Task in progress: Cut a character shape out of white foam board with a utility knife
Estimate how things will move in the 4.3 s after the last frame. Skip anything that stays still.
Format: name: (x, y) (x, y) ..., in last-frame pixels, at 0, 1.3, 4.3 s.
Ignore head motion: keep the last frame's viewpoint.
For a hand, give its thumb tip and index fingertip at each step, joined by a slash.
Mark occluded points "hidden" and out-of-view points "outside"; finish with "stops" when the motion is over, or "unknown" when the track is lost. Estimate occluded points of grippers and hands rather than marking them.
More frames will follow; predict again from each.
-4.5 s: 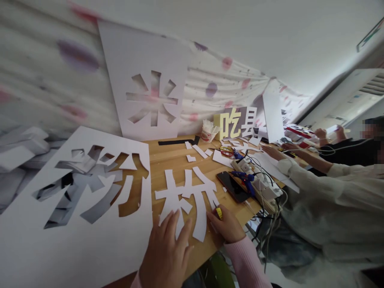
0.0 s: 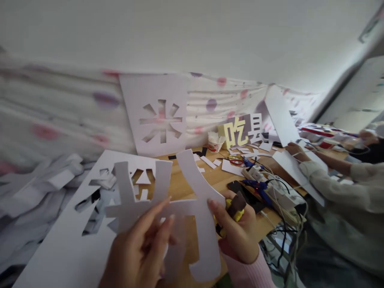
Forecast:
white foam 粉 character: (168, 212) (144, 248) (190, 226)
yellow and black utility knife: (234, 212) (221, 254) (271, 243)
left hand: (180, 218)/(174, 201) (173, 239)/(172, 276) (213, 260)/(224, 253)
right hand: (211, 201)/(214, 208) (193, 242)/(193, 248) (243, 231)/(240, 224)

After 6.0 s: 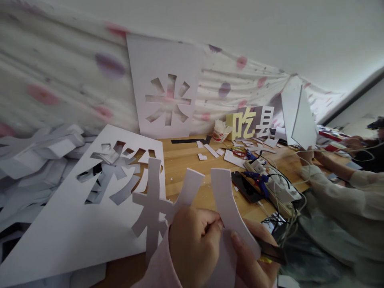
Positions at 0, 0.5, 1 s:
white foam 粉 character: (186, 210) (195, 211) (195, 212)
yellow and black utility knife: (269, 253) (291, 255) (290, 262)
left hand: (222, 221)/(216, 245) (233, 220)/(242, 225) (233, 226)/(231, 251)
right hand: (234, 232)/(231, 226) (249, 231)/(249, 226) (247, 235)/(246, 229)

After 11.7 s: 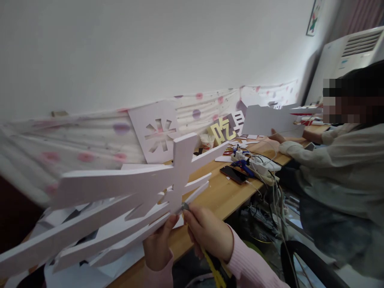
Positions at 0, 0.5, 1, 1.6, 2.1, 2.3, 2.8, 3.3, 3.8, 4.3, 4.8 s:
white foam 粉 character: hidden (153, 174) (147, 168) (152, 167) (165, 169) (164, 169) (161, 168) (161, 169) (161, 169) (160, 170) (149, 168)
yellow and black utility knife: (209, 256) (211, 227) (200, 196) (193, 200) (193, 206) (193, 207) (193, 208) (194, 209) (193, 211) (189, 209) (192, 198)
right hand: (182, 212)/(184, 224) (190, 190)/(190, 200) (188, 183)/(191, 188) (182, 181)/(182, 191) (180, 184)/(181, 193) (181, 186)/(180, 193) (178, 187)/(179, 195) (182, 187)/(181, 193) (179, 188)/(179, 195) (174, 187)/(176, 198) (182, 176)/(183, 189)

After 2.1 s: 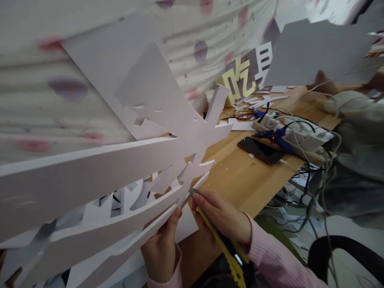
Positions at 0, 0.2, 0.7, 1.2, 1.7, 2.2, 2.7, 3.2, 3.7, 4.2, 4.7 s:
white foam 粉 character: (159, 164) (158, 165) (153, 163) (153, 164) (152, 163) (151, 167) (129, 166) (152, 163) (160, 170) (135, 173) (130, 179)
yellow and black utility knife: (221, 240) (221, 239) (221, 241) (221, 241) (220, 242) (216, 249) (223, 241) (225, 246) (215, 257) (242, 205) (236, 217)
left hand: (176, 207)/(170, 205) (175, 207)/(171, 210) (175, 207)/(167, 203) (175, 209)/(166, 202) (175, 210)/(168, 205) (173, 207)/(165, 201) (166, 205)/(159, 200) (176, 216)/(169, 215) (178, 214)/(175, 219) (158, 216)/(159, 215) (159, 223)/(161, 220)
right hand: (190, 193)/(193, 207) (192, 192)/(192, 206) (187, 195)/(190, 209) (193, 193)/(193, 205) (189, 195)/(190, 208) (180, 201)/(185, 217) (196, 190)/(197, 207) (193, 192)/(197, 209) (184, 201)/(188, 223) (216, 186)/(222, 173) (211, 187)/(210, 183)

